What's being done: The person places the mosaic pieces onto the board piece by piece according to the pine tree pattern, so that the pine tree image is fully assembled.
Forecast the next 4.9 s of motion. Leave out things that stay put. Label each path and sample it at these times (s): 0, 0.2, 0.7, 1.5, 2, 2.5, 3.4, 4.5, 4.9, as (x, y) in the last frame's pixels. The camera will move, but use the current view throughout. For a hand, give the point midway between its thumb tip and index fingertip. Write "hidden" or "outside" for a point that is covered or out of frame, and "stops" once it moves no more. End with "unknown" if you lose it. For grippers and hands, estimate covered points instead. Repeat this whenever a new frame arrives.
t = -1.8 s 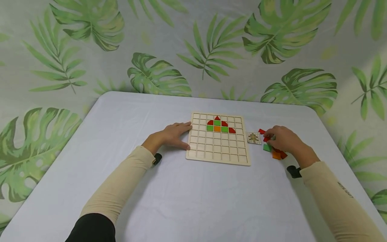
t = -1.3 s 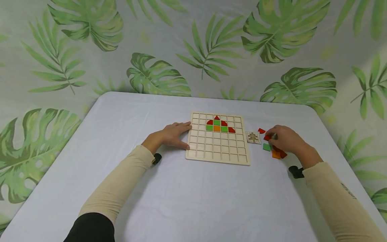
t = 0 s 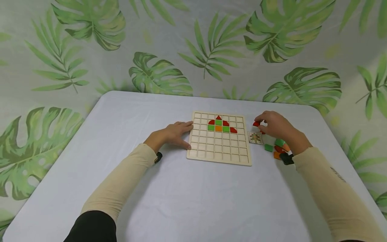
red quarter-circle mosaic piece: (256, 124) (249, 123) (231, 123) (204, 126) stops
right hand: (258, 125) (251, 124) (233, 123) (207, 126) (206, 127) (207, 127) (229, 119) (277, 139) (274, 142)

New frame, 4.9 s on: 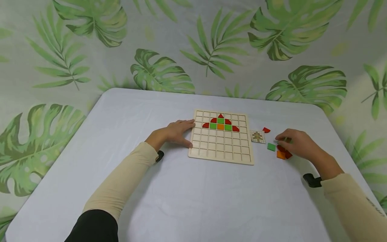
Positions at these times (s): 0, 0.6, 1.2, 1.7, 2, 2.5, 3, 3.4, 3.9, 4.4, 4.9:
green square mosaic tile: (272, 147) (272, 147) (274, 145) (275, 144) (273, 142) (261, 140) (240, 139) (228, 134) (222, 133) stops
right hand: (277, 142) (277, 144) (275, 146) (276, 144) (274, 143) (263, 141) (241, 140) (230, 134) (225, 135) stops

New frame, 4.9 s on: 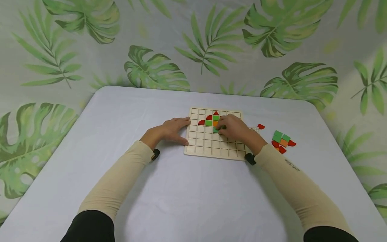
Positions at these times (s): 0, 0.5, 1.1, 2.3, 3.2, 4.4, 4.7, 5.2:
right hand: (219, 132) (219, 132) (223, 127) (263, 127) (265, 128) (266, 127) stops

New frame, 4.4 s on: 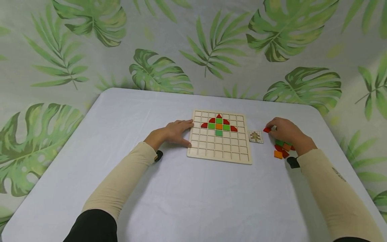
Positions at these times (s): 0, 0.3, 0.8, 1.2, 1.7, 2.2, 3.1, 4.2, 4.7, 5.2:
red quarter-circle mosaic piece: (267, 130) (267, 130) (268, 128) (268, 127) (261, 124) (244, 125) (214, 130) stops
right hand: (269, 131) (269, 130) (270, 129) (270, 128) (263, 125) (246, 125) (217, 130) (215, 133) (215, 133) (220, 130)

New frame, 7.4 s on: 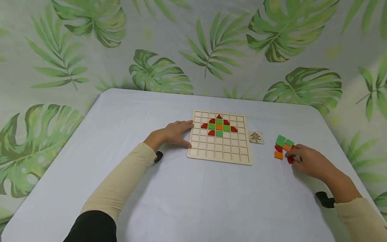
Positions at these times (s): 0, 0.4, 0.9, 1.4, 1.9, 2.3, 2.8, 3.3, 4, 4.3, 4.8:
red quarter-circle mosaic piece: (290, 160) (293, 161) (292, 162) (292, 160) (289, 151) (274, 145) (241, 137) (230, 135) (226, 136) stops
right hand: (290, 160) (293, 158) (291, 162) (292, 160) (290, 152) (273, 146) (242, 137) (230, 135) stops

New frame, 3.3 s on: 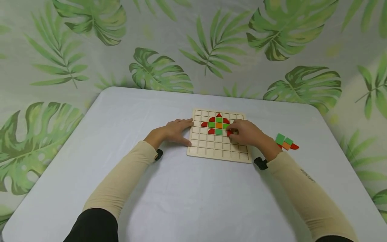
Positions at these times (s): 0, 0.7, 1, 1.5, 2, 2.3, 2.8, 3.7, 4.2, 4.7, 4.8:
orange square mosaic tile: (278, 153) (278, 153) (278, 153) (278, 153) (278, 153) (278, 153) (277, 154) (280, 158) (280, 157) (268, 153) (265, 151)
right hand: (230, 133) (229, 134) (228, 133) (228, 133) (238, 134) (259, 141) (281, 155) (281, 159) (281, 158) (270, 154) (266, 152)

